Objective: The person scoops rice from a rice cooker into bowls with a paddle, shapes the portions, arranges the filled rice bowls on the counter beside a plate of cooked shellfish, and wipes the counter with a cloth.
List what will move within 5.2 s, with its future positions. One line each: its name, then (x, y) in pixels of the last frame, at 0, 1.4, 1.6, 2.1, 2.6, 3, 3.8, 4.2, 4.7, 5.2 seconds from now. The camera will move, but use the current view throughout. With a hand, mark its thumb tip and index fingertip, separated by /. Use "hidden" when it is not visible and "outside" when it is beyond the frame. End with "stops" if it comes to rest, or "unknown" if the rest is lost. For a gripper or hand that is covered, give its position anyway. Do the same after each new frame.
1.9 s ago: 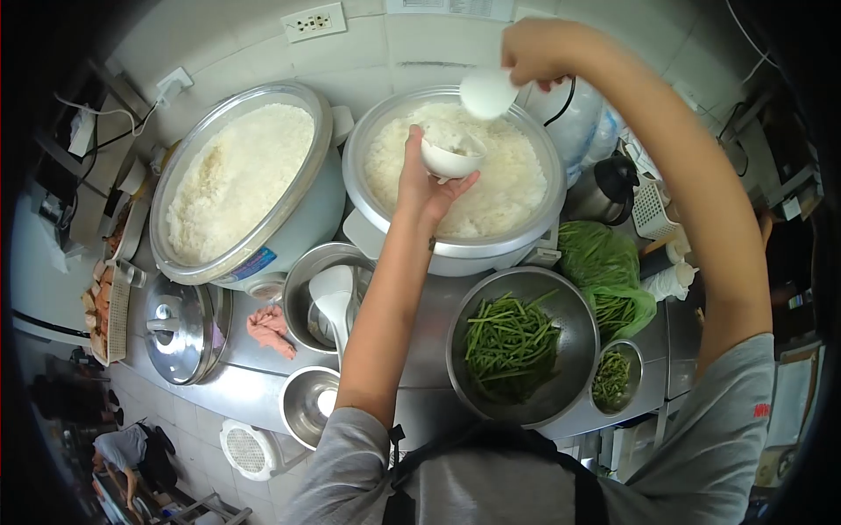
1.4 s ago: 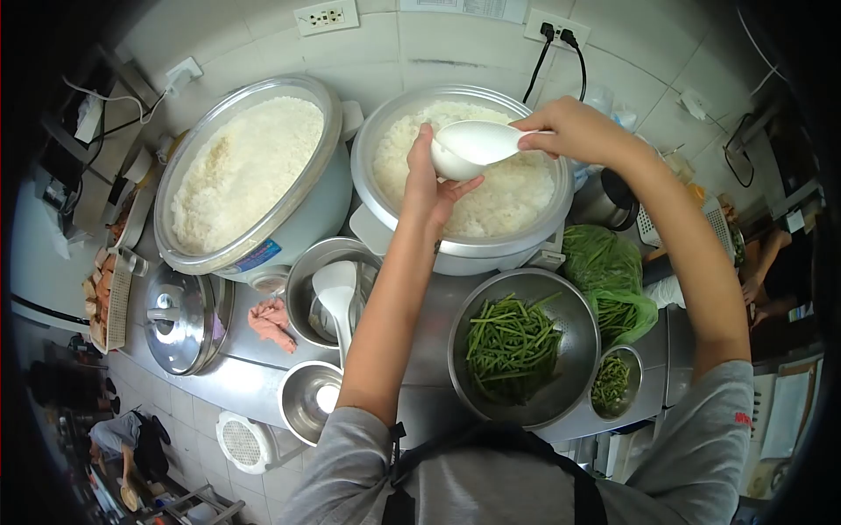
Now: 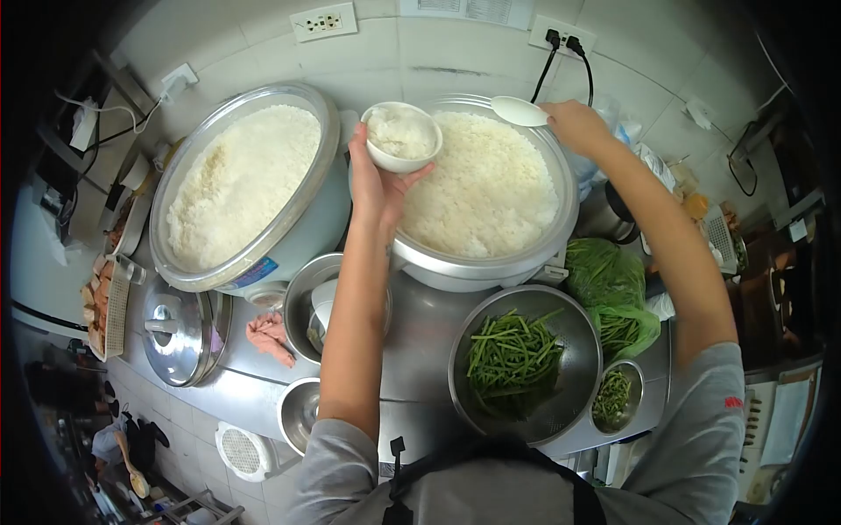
small white bowl of rice: (401, 136) (396, 142) (400, 142) (404, 154) (416, 158) (425, 152) (429, 164) (452, 177) (440, 168) (431, 157)
white plastic rice paddle: (524, 113) (493, 225) (505, 161) (418, 135) (428, 138) (474, 95) (446, 139) (471, 121) (462, 145) (478, 125)
left hand: (360, 126)/(398, 122) (353, 135)/(388, 124) (361, 135)/(391, 126) (378, 136)/(399, 130) (379, 136)/(410, 131) (380, 133)/(423, 129) (389, 132)/(431, 132) (419, 137)/(456, 148) (402, 136)/(446, 143) (387, 139)/(434, 134)
right hand: (548, 118)/(536, 109) (507, 227)/(517, 238) (522, 169)/(532, 180) (457, 193)/(441, 146) (500, 172)/(444, 136) (514, 132)/(484, 97) (498, 161)/(470, 138) (512, 117)/(496, 111) (524, 170)/(500, 147) (509, 163)/(496, 140)

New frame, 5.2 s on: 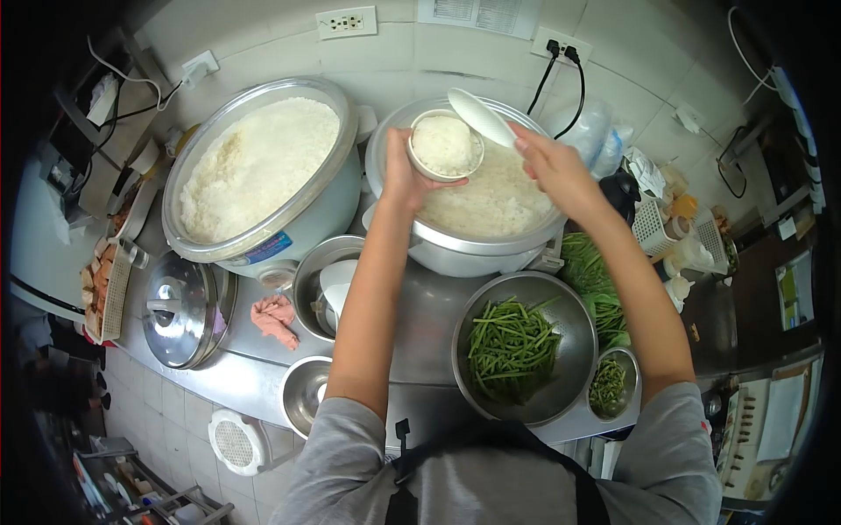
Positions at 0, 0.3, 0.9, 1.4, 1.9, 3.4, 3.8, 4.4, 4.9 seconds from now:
small white bowl of rice: (444, 144) (446, 146) (439, 142) (356, 196) (362, 405) (403, 390) (404, 394) stops
white plastic rice paddle: (485, 121) (481, 123) (458, 149) (435, 157) (374, 302) stops
steel rice cooker lid: (175, 310) (175, 310) (175, 310) (175, 310) (175, 310) (175, 310) (178, 310) (124, 300) (465, 176)
left hand: (407, 126)/(447, 126) (413, 125)/(448, 128) (399, 126)/(441, 124) (305, 224)/(301, 191) (307, 422)/(334, 398) (375, 373)/(390, 349) (165, 299)/(164, 282) (103, 308)/(98, 290) (410, 109)/(476, 84)
right hand: (513, 149)/(501, 131) (519, 134)/(504, 119) (518, 164)/(505, 148) (454, 240)/(451, 194) (364, 278)/(361, 269) (388, 420)/(416, 371) (390, 413)/(411, 387) (505, 447)/(509, 434) (477, 484)/(482, 472)

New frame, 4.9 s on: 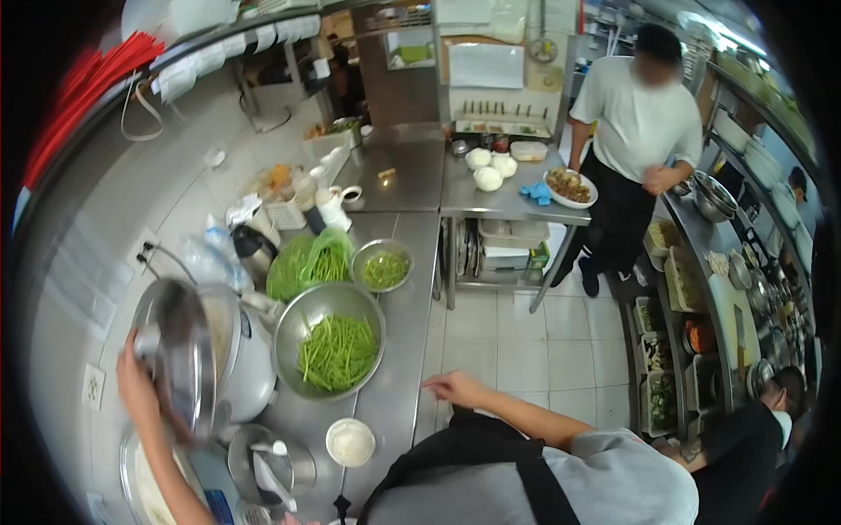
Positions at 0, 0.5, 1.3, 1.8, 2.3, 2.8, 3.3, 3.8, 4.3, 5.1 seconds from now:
small white bowl of rice: (350, 442) (350, 442) (352, 438) (351, 431) (415, 212) (451, 164) stops
steel rice cooker lid: (173, 357) (192, 343) (185, 342) stops
blue cloth: (536, 193) (536, 193) (536, 193) (536, 193) (542, 189) (526, 182) (531, 185) (591, 226) (595, 194) (589, 202)
white plate of cooked clams: (570, 188) (570, 188) (570, 188) (570, 188) (570, 188) (570, 188) (570, 188) (569, 186) (566, 190) (557, 175)
left hand: (135, 369)/(131, 332) (166, 330)/(166, 311) (381, 447)/(330, 414) (381, 418)/(325, 404) (429, 215)/(409, 181) (458, 170)/(453, 145) (512, 158)/(509, 146) (545, 179)/(544, 179) (543, 179)/(541, 172) (530, 173)/(530, 171)
right hand: (438, 389)/(428, 384) (546, 431)/(549, 426) (477, 371)/(478, 373) (521, 241)/(519, 245) (522, 189)/(521, 183) (528, 188)/(527, 176) (533, 193)/(530, 183) (597, 222)/(596, 219) (594, 189)/(592, 197) (596, 193)/(597, 198)

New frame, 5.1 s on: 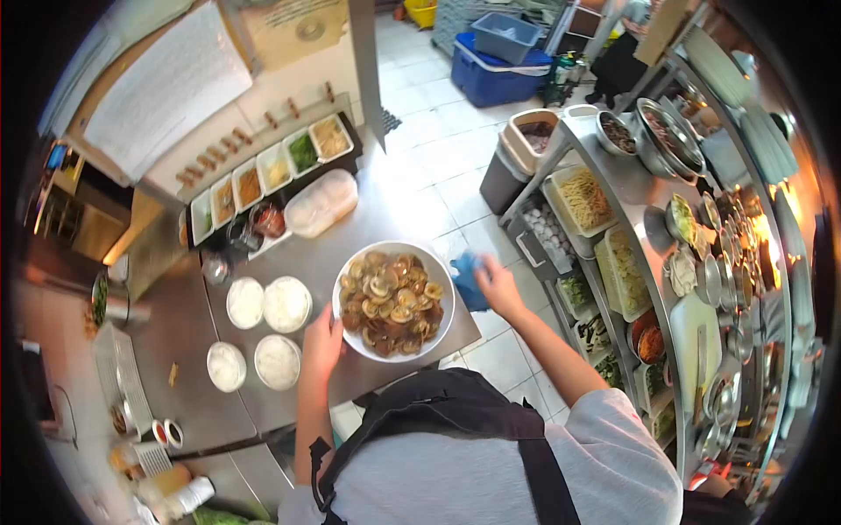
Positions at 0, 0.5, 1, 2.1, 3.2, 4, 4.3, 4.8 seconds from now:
blue cloth: (469, 280) (475, 251) (360, 234) (393, 231) (384, 249) (443, 267) (464, 281) (393, 260)
white plate of cooked clams: (393, 302) (392, 302) (388, 307) (386, 310) (387, 313) (386, 317) (382, 327) (387, 325)
left hand: (338, 321)/(336, 301) (341, 325)/(337, 310) (335, 297)/(336, 281) (334, 300)/(333, 285) (333, 310)/(331, 292) (334, 318)/(332, 304) (338, 352)/(330, 341) (346, 286)/(343, 283)
right hand: (482, 272)/(485, 269) (483, 225)/(473, 229) (365, 242)/(370, 234) (418, 256)/(425, 249) (386, 254)/(388, 243) (444, 281)/(455, 275) (451, 252)/(455, 253) (395, 267)/(401, 257)

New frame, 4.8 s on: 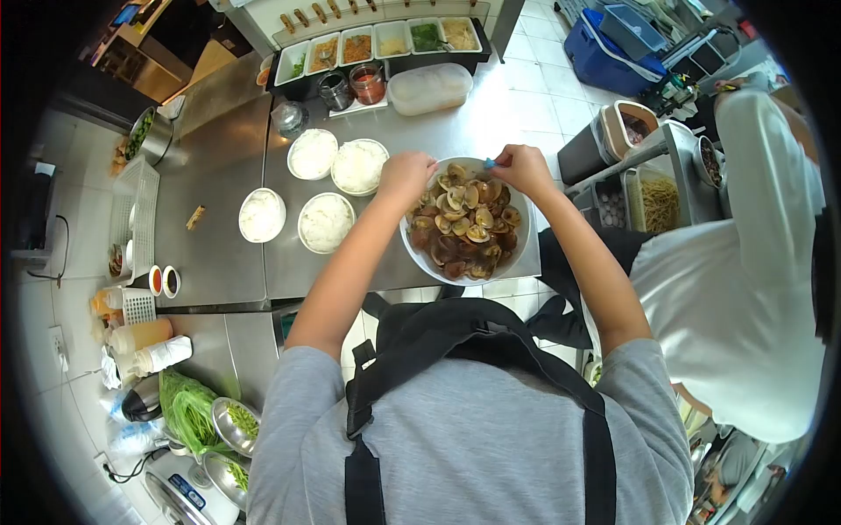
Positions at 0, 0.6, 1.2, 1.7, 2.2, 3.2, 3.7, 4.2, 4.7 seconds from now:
blue cloth: (490, 164) (519, 170) (466, 159) (497, 147) (566, 215) (439, 152) (499, 163) (531, 227) (524, 175)
white plate of cooked clams: (465, 222) (467, 223) (467, 223) (467, 223) (458, 218) (450, 229) (455, 225) (461, 227) (461, 205)
left hand: (436, 168)/(432, 166) (421, 184)/(417, 185) (420, 184)/(418, 182) (420, 186)/(417, 185) (399, 221)/(398, 216) (420, 174)/(416, 170) (412, 181)/(408, 177) (400, 213)/(394, 206) (411, 228)/(410, 221)
right hand: (491, 170)/(499, 164) (499, 143)/(500, 142) (463, 164)/(463, 156) (495, 171)/(501, 165) (567, 152)/(570, 152) (439, 162)/(442, 158) (498, 180)/(502, 171) (522, 238)/(536, 236) (533, 183)/(526, 185)

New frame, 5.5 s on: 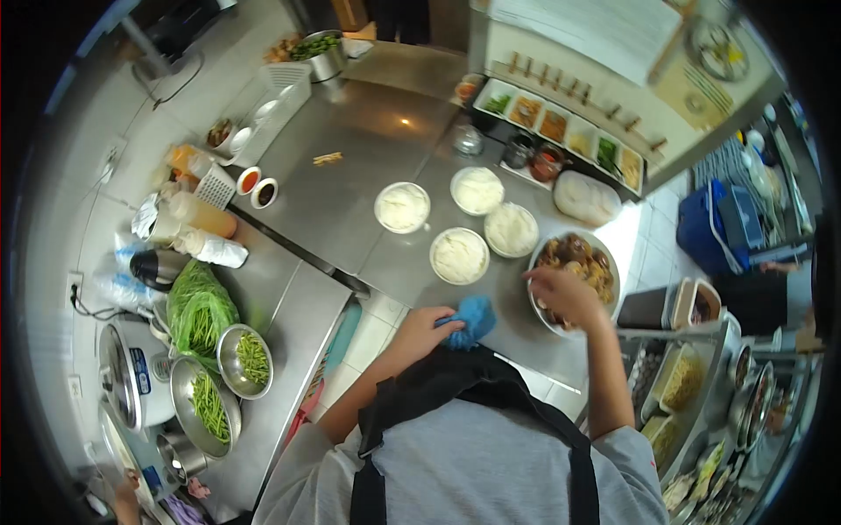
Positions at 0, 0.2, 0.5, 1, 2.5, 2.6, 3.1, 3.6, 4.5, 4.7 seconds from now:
blue cloth: (469, 320) (379, 285) (337, 252) stops
wooden clothespin: (328, 159) (328, 159) (328, 159) (328, 159) (494, 122) (494, 125) (520, 96) (601, 98) hidden hidden
pinch of green herb garnish: hidden hidden hidden hidden (590, 164) (610, 206) (612, 249) (581, 277) (609, 286) (599, 291)
left hand: (460, 325)/(455, 320) (375, 294)/(366, 290) (325, 259)/(309, 243) (308, 181)/(299, 162) (482, 110)/(485, 116) (482, 112)/(484, 117) (516, 85)/(511, 83) (612, 99)/(607, 91) (613, 116)/(613, 90) (600, 153)/(605, 141)
right hand: (538, 286)/(528, 274) (521, 167)/(511, 160) (478, 95)/(479, 97) (490, 112)/(496, 112) (594, 163)/(589, 158) (613, 205)/(607, 199) (622, 265)/(619, 256) (591, 282)/(588, 275) (613, 282)/(615, 280) (606, 289)/(603, 285)

